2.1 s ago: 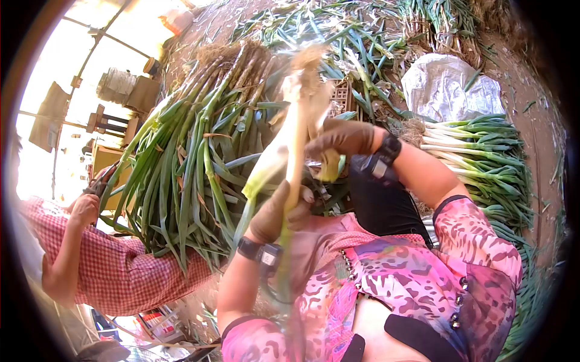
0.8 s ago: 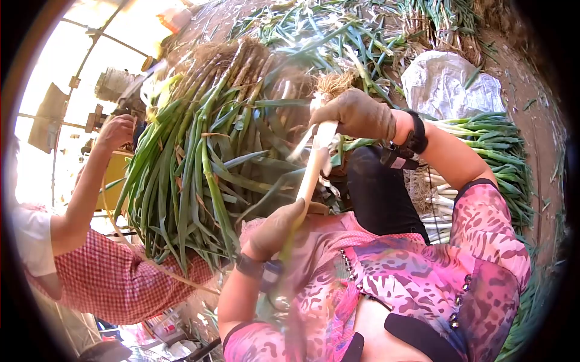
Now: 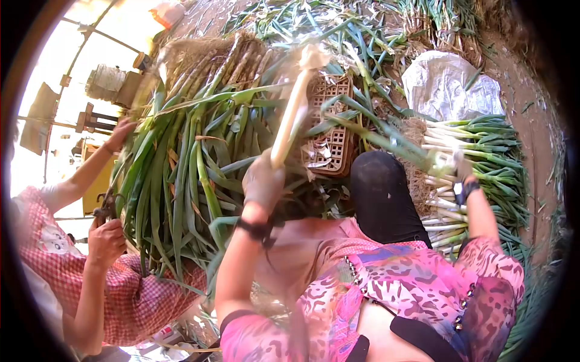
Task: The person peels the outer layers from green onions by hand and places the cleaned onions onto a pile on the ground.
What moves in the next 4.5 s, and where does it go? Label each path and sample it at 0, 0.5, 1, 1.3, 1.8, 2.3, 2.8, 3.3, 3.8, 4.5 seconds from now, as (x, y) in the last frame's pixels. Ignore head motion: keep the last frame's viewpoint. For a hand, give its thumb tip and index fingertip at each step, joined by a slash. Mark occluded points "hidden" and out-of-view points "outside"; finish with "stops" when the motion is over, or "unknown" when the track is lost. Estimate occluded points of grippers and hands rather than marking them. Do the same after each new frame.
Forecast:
green onion: (277, 156) (280, 147) (259, 145) (224, 139) (245, 158) (244, 175) (272, 192) (243, 177) (333, 173) (493, 194)
green onion: hidden hidden (290, 148) (287, 139) (261, 152) (259, 182) (282, 200) (253, 179) (339, 179) (495, 196)
green onion: hidden hidden hidden hidden hidden hidden hidden hidden (272, 141) (295, 101)
left hand: (280, 164)/(275, 157) (282, 153)/(276, 148) (273, 152)/(272, 150) (246, 140)/(239, 142) (260, 151)/(265, 143) (253, 196)/(261, 186) (275, 210)/(277, 206) (253, 183)/(255, 181) (325, 164)/(325, 156) (298, 124)/(284, 116)
right hand: (452, 158)/(454, 160) (436, 136)/(436, 129) (300, 120)/(291, 112) (294, 94)/(291, 100) (277, 113)/(274, 108) (293, 79)/(285, 50) (435, 86)/(437, 86) (448, 117)/(450, 108) (386, 128)/(378, 123) (486, 188)/(488, 192)

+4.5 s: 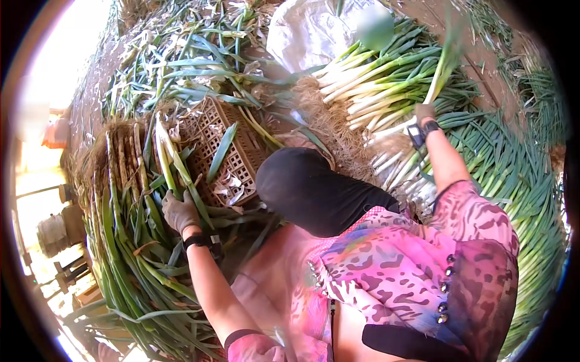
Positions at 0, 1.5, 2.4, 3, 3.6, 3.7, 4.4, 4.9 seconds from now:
green onion: (169, 176) (139, 255) hidden (115, 332) (467, 90) (454, 108) (415, 130) hidden
green onion: hidden hidden hidden hidden (163, 248) (163, 248) (206, 182) (206, 211)
left hand: (185, 193)/(171, 194) (156, 270)/(143, 263) unknown
right hand: (418, 100)/(423, 102) outside (83, 315)/(66, 323) (84, 270)/(70, 308) (454, 81)/(456, 86) (439, 104)/(439, 110) (397, 127)/(399, 127) (260, 82)/(261, 78)

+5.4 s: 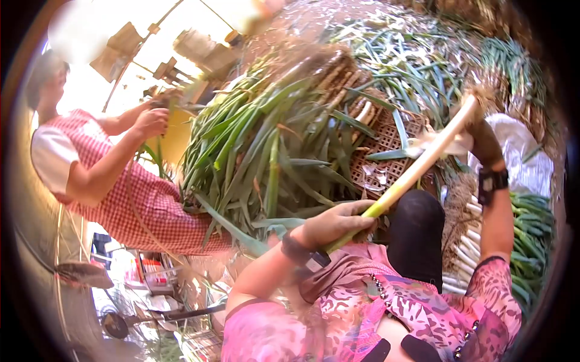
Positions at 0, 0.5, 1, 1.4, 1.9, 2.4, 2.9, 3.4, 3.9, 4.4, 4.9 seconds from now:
green onion: (385, 201) (374, 164) (279, 50) (344, 48) hidden (491, 277) (488, 281) hidden hidden hidden hidden
green onion: hidden hidden hidden hidden hidden (368, 124) (382, 131) (386, 129) (405, 182) (424, 177) (408, 167)
left hand: (373, 222)/(385, 212) (375, 183)/(389, 164) (292, 56)/(292, 29) (350, 69)/(361, 62) (321, 128)/(319, 116) (329, 154)/(325, 146) (379, 163)/(364, 146) (364, 147)/(366, 144) (378, 230)/(371, 203) (410, 215)/(412, 203) (409, 186)/(413, 176)
right hand: (470, 118)/(457, 107) (502, 136)/(498, 121) (406, 197)/(409, 193) (411, 82)/(405, 71) unknown

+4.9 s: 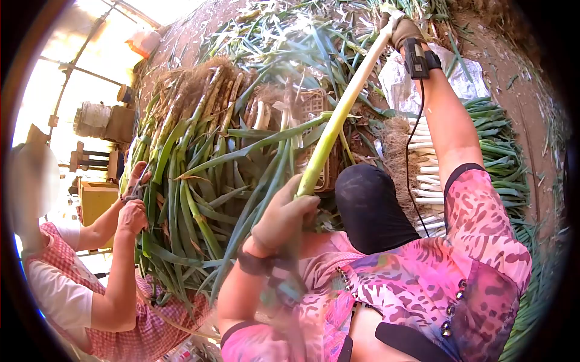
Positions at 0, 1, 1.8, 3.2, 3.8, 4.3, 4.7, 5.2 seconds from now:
green onion: (314, 167) (237, 126) (281, 144) (284, 191) (305, 168) (514, 87) (470, 204) (467, 201)
green onion: (283, 149) (283, 149) (275, 148) (305, 171) (324, 149) (520, 90) (471, 209) (467, 208)
green onion: hidden hidden hidden (254, 204) (254, 204) (254, 204) (284, 163) (288, 150)
left hand: (315, 200)/(317, 183) (257, 144)/(253, 143) (287, 154)/(289, 155) (300, 217)/(291, 187) (311, 196)/(306, 179) (321, 170)/(307, 145) (287, 179)/(275, 170) (290, 169)/(280, 163)
right hand: (381, 20)/(376, 17) (305, 112)/(309, 109) (311, 114)/(310, 109) (284, 40)/(259, 58) (405, 65)/outside (516, 97)/(520, 84) (474, 194)/(474, 197) (458, 197)/(459, 196)

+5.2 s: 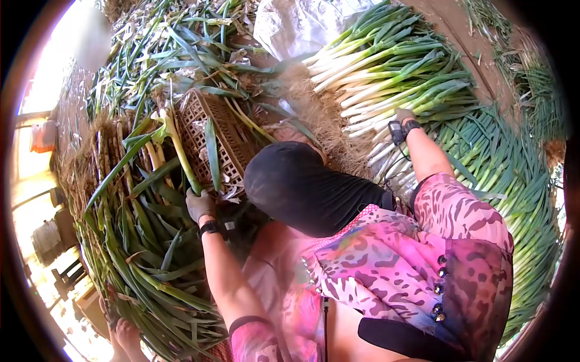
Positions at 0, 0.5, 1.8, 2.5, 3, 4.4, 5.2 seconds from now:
green onion: (190, 174) (205, 207) (174, 241) (129, 238) (162, 221) (114, 245) (159, 287)
thin green onion: hidden hidden hidden hidden hidden (134, 240) (172, 270)
left hand: (204, 189)/(192, 188) (216, 234)/(216, 221) (189, 245)/(206, 230) (145, 228)/(145, 225) (177, 215)/(176, 213) (127, 231)/(133, 217) (182, 279)/(180, 265)
right hand: (395, 115)/(396, 113) (220, 106)/(223, 104) (123, 56)/(122, 52) outside (358, 104)/(357, 95) (194, 271)/(181, 281) (187, 114)/(190, 104)

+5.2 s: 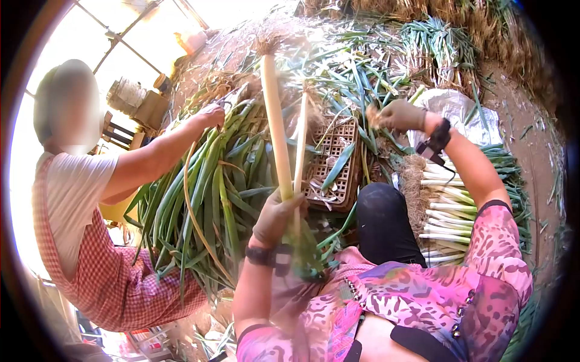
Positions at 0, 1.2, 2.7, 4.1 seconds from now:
green onion: (285, 181) (403, 128) hidden hidden
thin green onion: (298, 186) (415, 135) hidden hidden
bunch of green onions: hidden hidden (206, 119) (348, 147)
left hand: (301, 196)/(304, 190) (372, 138)/(368, 113) (302, 173)/(299, 166) (343, 166)/(339, 161)
right hand: (381, 123)/(382, 121) (446, 103)/(445, 97) (413, 187)/(413, 188) (369, 119)/(363, 127)

